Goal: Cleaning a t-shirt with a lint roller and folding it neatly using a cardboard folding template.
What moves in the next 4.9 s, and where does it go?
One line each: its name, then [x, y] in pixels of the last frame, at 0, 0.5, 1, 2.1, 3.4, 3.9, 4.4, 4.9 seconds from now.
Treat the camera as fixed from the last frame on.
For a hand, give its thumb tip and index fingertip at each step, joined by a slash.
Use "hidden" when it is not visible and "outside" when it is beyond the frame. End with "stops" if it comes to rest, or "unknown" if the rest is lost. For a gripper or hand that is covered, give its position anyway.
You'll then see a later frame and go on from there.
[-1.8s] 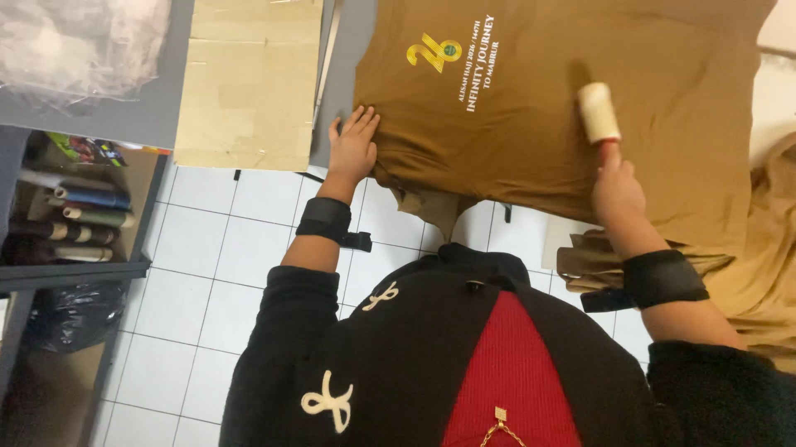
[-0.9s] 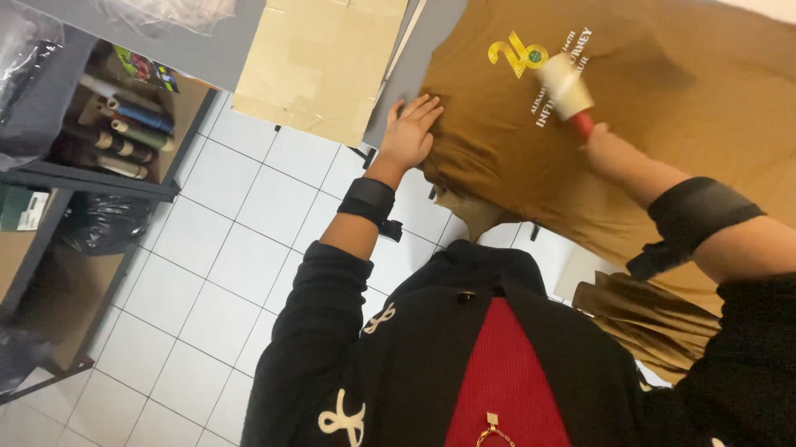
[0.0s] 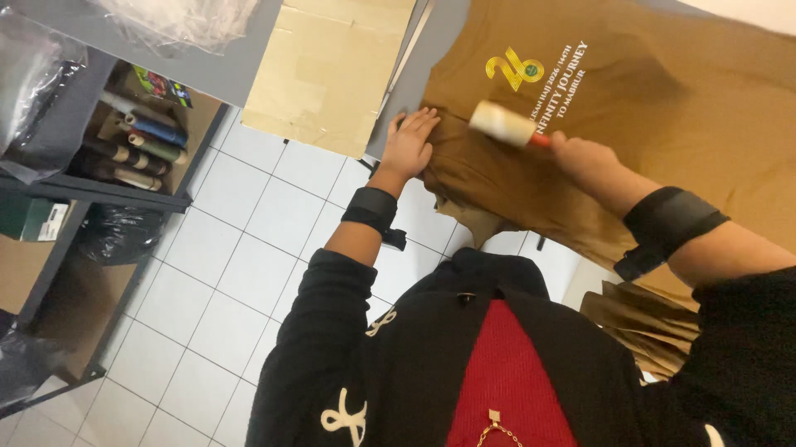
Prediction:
lint roller with red handle: [510, 127] [686, 124] [786, 260] outside outside stops
brown t-shirt with yellow 26 print: [609, 130] [609, 130] [609, 130] [609, 130] [609, 130] [629, 140] [622, 153] [647, 132]
left hand: [425, 146]/[436, 118] [423, 141]/[436, 119] [435, 146]/[449, 122] [447, 149]/[458, 129] [451, 153]/[454, 132] [432, 132]/[433, 99] [466, 27]/[475, 21] outside
right hand: [561, 154]/[566, 149] [669, 170]/[687, 172] [766, 291]/[786, 307] outside [781, 276]/[791, 272] [774, 292]/[791, 286] outside outside

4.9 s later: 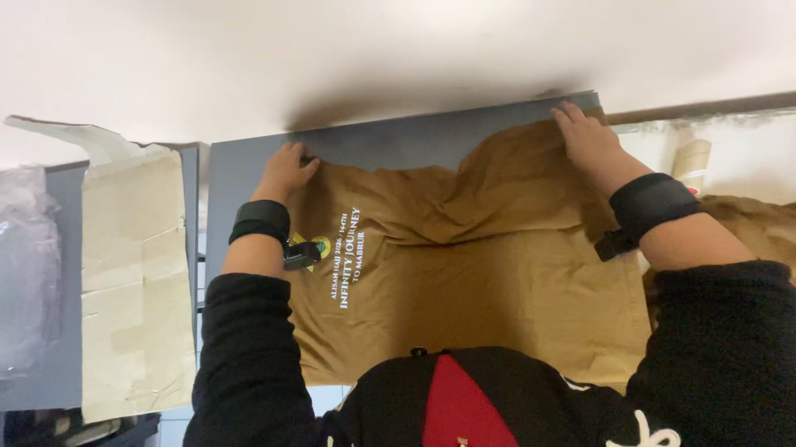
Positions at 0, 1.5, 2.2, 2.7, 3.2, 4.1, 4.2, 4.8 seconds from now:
brown t-shirt with yellow 26 print: [460, 255] [440, 246] [424, 195] [435, 222] [432, 232] [430, 223] [426, 220] [447, 203]
left hand: [316, 166]/[306, 154] [312, 213]/[307, 209] [266, 111]/[237, 87] [279, 225]/[258, 193] [277, 221]/[255, 161] [282, 203]/[263, 163] [282, 202]/[265, 167] [303, 270]/[283, 221]
right hand: [577, 137]/[560, 113] [573, 223]/[558, 210] [553, 60]/[568, 34] [556, 210]/[564, 174] [571, 257]/[590, 198] [604, 303]/[610, 276] [604, 308]/[605, 280] [645, 244]/[654, 239]

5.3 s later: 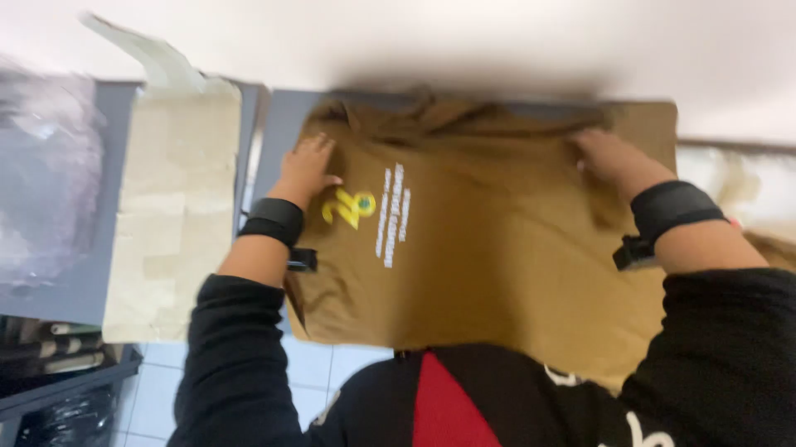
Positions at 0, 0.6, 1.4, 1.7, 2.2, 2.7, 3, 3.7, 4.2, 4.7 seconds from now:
brown t-shirt with yellow 26 print: [485, 230] [503, 231] [501, 190] [439, 208] stops
cardboard folding template: [174, 205] [174, 205] [174, 205] [174, 205] [174, 205] [120, 210] [14, 161] [288, 152] [373, 150] [408, 188]
left hand: [338, 184]/[331, 136] [339, 152]/[335, 118] [335, 255]/[345, 198] [307, 278]/[334, 233] [222, 321]/[236, 281] [165, 285]/[177, 269] [65, 229]/[62, 204] unknown
right hand: [585, 162]/[573, 131] [620, 176]/[652, 132] [610, 260]/[631, 211] [603, 265]/[621, 217] unknown

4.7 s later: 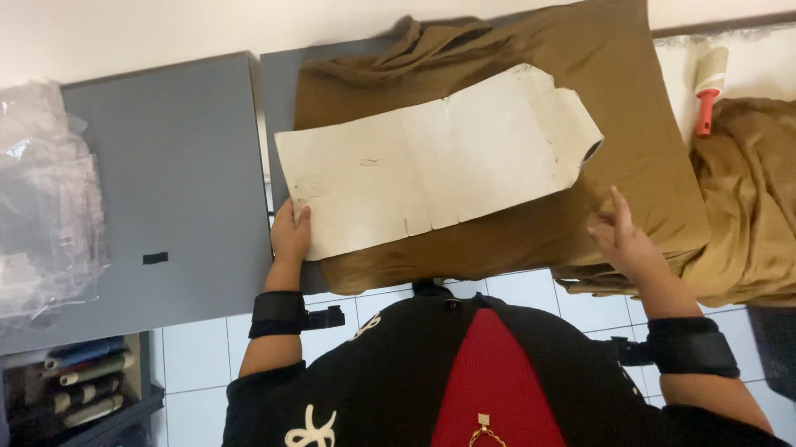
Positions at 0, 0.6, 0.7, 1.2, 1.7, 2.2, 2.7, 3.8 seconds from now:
cardboard folding template: [435, 161] [450, 169] [447, 171] [454, 157] [448, 157] stops
left hand: [308, 208]/[296, 198] [320, 220]/[309, 206] [314, 218]/[305, 204] [317, 190]/[302, 178] [335, 239]/[313, 212] [332, 238]/[313, 210] [328, 231]/[320, 211] [320, 232]/[318, 216]
right hand: [594, 233]/[614, 193] [566, 160]/[565, 142] [563, 166]/[561, 143] [583, 190]/[606, 150] [577, 197]/[595, 173] [577, 203]/[590, 175] [582, 200]/[579, 170] [564, 207]/[559, 196]

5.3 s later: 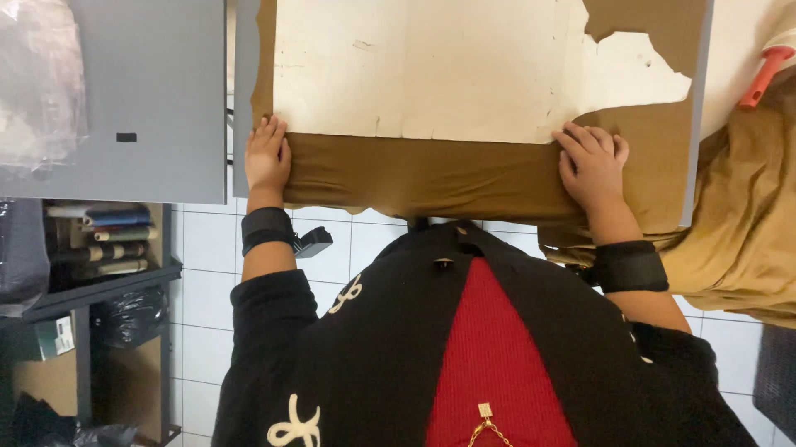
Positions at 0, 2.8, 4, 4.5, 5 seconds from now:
brown t-shirt with yellow 26 print: [479, 87] [517, 68] [497, 85] [473, 59] [470, 58]
left hand: [284, 139]/[283, 122] [364, 193]/[330, 160] [213, 182]/[233, 179] outside [293, 149]/[255, 111]
right hand: [564, 154]/[557, 137] [690, 198]/[726, 187] unknown

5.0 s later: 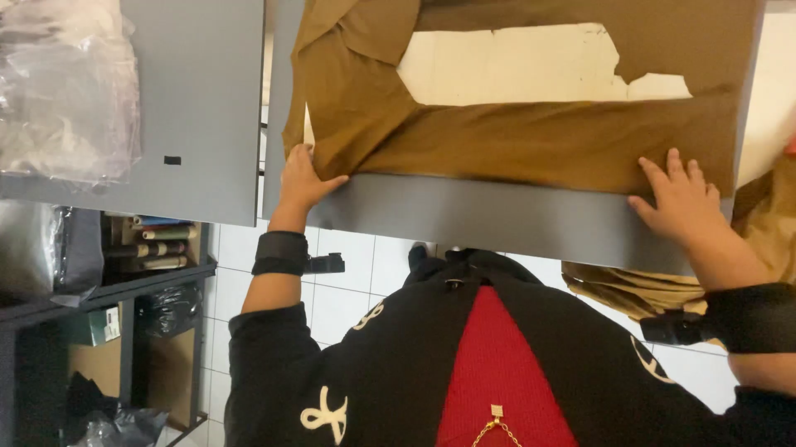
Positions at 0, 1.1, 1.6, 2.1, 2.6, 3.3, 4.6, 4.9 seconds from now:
brown t-shirt with yellow 26 print: [510, 99] [491, 101] [452, 120] [463, 114] [523, 117] [515, 121] [438, 116] hidden
left hand: [343, 179]/[313, 144] [333, 184]/[332, 168] [332, 180]/[327, 173] [326, 177]/[325, 155] [328, 171]/[333, 156] [329, 176]/[331, 159] [357, 190]/[350, 157] [353, 188]/[340, 158]
right hand: [633, 198]/[649, 155] [435, 102]/[447, 78] [438, 51]/[424, 36] unknown

